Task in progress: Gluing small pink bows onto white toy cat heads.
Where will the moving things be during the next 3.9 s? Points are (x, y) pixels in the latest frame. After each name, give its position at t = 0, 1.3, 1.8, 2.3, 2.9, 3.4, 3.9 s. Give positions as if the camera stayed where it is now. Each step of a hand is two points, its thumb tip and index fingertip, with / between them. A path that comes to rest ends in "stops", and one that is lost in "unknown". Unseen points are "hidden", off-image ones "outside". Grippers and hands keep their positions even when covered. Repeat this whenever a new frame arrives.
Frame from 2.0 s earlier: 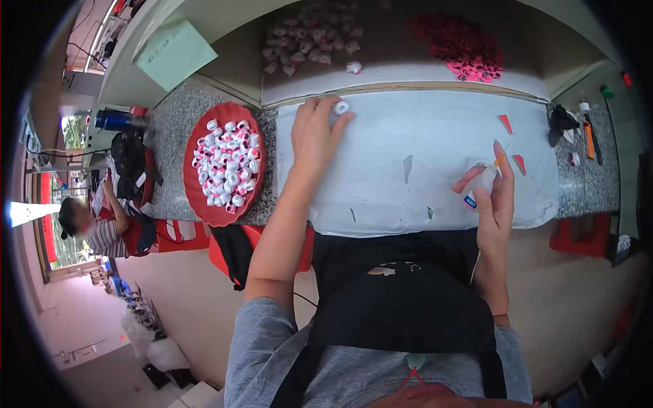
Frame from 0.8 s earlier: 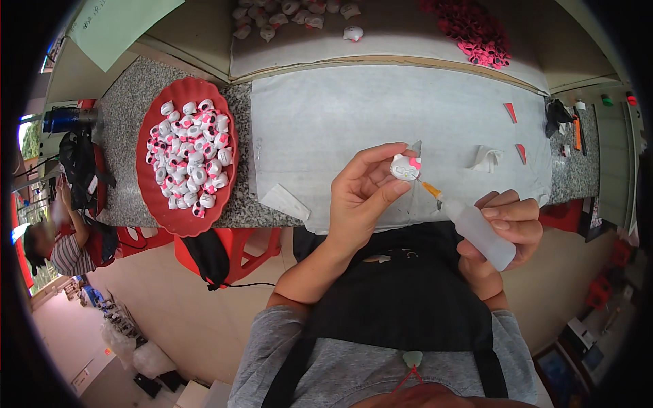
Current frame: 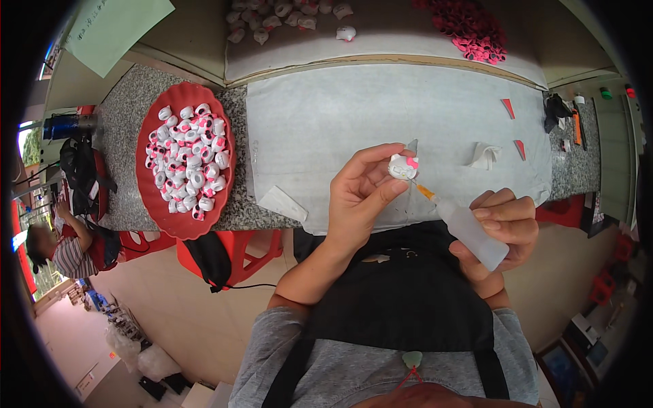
translucent glue bottle with orange nozzle: hidden (473, 229) (469, 230) (474, 228) (495, 101) (444, 22) (456, 156)
white toy cat head: (403, 166) (409, 173) (410, 174) (408, 172) (325, 140) (334, 149) (407, 157)
left hand: (405, 186)/(397, 146) (411, 193)/(407, 156) (411, 191)/(412, 162) (409, 189)/(405, 153) (335, 156)/(316, 127) (341, 165)/(323, 135) (413, 174)/(403, 137)

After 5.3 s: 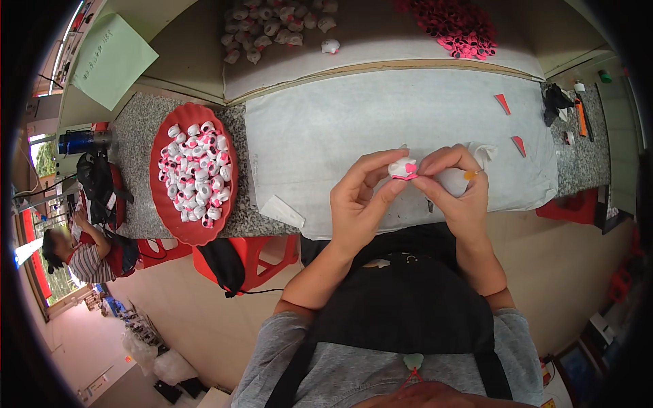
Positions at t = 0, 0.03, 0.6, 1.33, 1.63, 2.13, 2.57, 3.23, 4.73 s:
translucent glue bottle with orange nozzle: (453, 182) (452, 181) (446, 185) (450, 183) (447, 181) (476, 188) (474, 189) (432, 186) (465, 181)
white toy cat head: (403, 168) (403, 170) (410, 185) (412, 178) (411, 176) (393, 164) (403, 159) (390, 186) hidden
white toy cat head: (331, 46) (331, 46) (331, 46) (331, 46) (331, 46) (331, 46) (331, 46) (331, 46) (345, 68)
small pink and black toy accessory: (404, 177) (404, 179) (412, 195) (411, 187) (411, 184) (399, 173) (408, 167) hidden hidden
crumpled white tissue: (485, 153) (485, 153) (485, 153) (485, 153) (485, 153) (448, 166) (443, 168) (461, 137) (461, 137)
left hand: (405, 188)/(400, 158) (403, 188)/(400, 158) (403, 198)/(405, 174) (405, 190)/(409, 164) (403, 187)/(405, 162) (388, 174)/(389, 150) (390, 170)/(392, 142) (383, 196)/(385, 174) (342, 67)/(344, 55)
right hand: (418, 184)/(428, 172) (420, 185)/(430, 169) (410, 201)/(409, 170) (416, 192)/(412, 164) (417, 190)/(413, 162) (456, 176)/(451, 160) (454, 177)/(452, 159) (397, 200)/(397, 174) (460, 194)/(459, 164)

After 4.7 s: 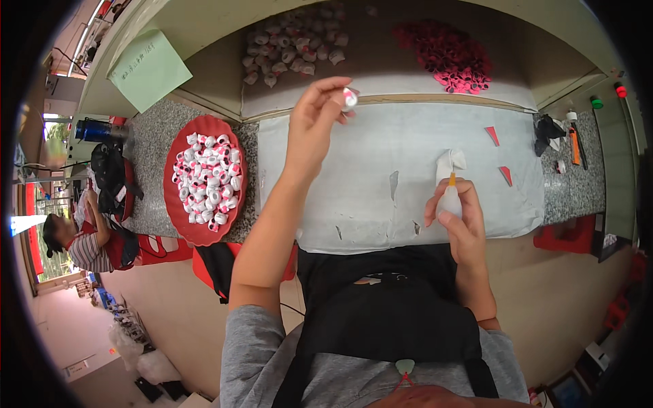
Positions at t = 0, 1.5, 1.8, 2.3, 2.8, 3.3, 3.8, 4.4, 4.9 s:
translucent glue bottle with orange nozzle: (449, 205) (433, 251) (439, 251) (436, 251) (434, 251) (430, 253) (443, 245) (429, 45) (425, 117)
white toy cat head: (348, 99) (377, 195) (377, 196) (379, 197) (382, 200) (381, 199) (383, 196) (322, 174) (333, 172)
left hand: (344, 98)/(348, 88) (382, 211)/(377, 177) (381, 211)/(378, 177) (384, 212)/(381, 180) (388, 217)/(384, 184) (387, 215)/(384, 186) (386, 213)/(381, 180) (332, 186)/(320, 161) (342, 186)/(333, 161)
right hand: (444, 216)/(444, 189) (409, 267)/(447, 244) (414, 265)/(453, 244) (413, 265)/(452, 245) (411, 266)/(449, 245) (407, 267)/(441, 246) (414, 259)/(451, 237) (424, 57)/(421, 42) (397, 122)/(397, 113)

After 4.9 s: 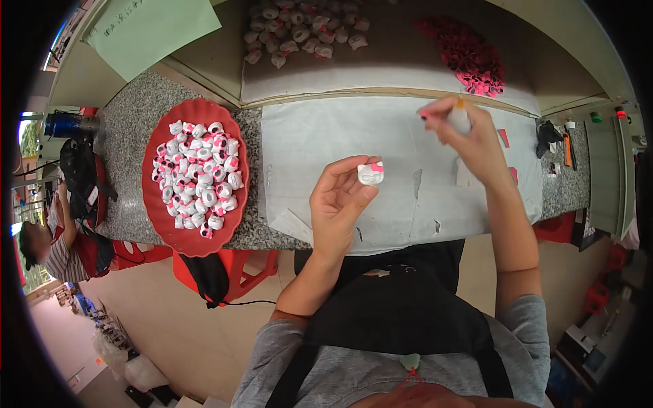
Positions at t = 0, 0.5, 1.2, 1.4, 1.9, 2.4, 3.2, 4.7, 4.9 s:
translucent glue bottle with orange nozzle: (459, 119) (477, 191) (463, 211) (463, 216) (457, 216) (453, 215) (440, 205) (459, 224) (464, 219)
white toy cat head: (370, 172) (407, 190) (416, 202) (415, 204) (422, 221) (418, 211) (398, 199) (406, 207) (407, 205)
small pink and black toy accessory: (425, 116) (437, 188) (416, 210) (416, 213) (417, 216) (417, 219) (402, 208) (406, 215) (406, 212)
left hand: (374, 187)/(362, 158) (410, 206)/(402, 175) (416, 215)/(416, 191) (412, 218)/(413, 192) (415, 230)/(421, 211) (412, 224)/(417, 200) (394, 208)/(397, 185) (408, 219)/(406, 198) (410, 220)/(405, 193)
right hand: (430, 121)/(429, 111) (442, 194)/(449, 186) (428, 213)/(440, 203) (429, 222)/(440, 202) (422, 231)/(424, 207) (421, 225)/(421, 199) (409, 212)/(406, 187) (434, 219)/(437, 213) (437, 220)/(440, 215)

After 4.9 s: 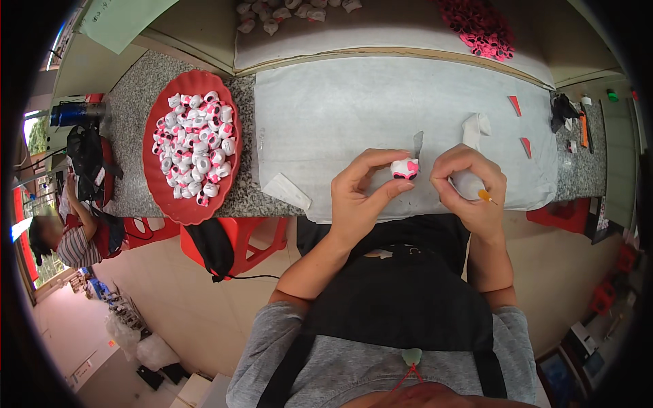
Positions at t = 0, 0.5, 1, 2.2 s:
translucent glue bottle with orange nozzle: (468, 186) (480, 191) (459, 206) (472, 198)
white toy cat head: (405, 168) (404, 198) (403, 181) (408, 180)
small pink and black toy accessory: (404, 176) (403, 209) (403, 191) (407, 189)
left hand: (408, 185)/(402, 155) (403, 214)/(398, 179) (409, 202)/(397, 168) (410, 198)/(406, 167)
right hand: (438, 187)/(440, 179) (446, 182)/(457, 177) (427, 184)/(434, 179) (444, 181)/(447, 176)

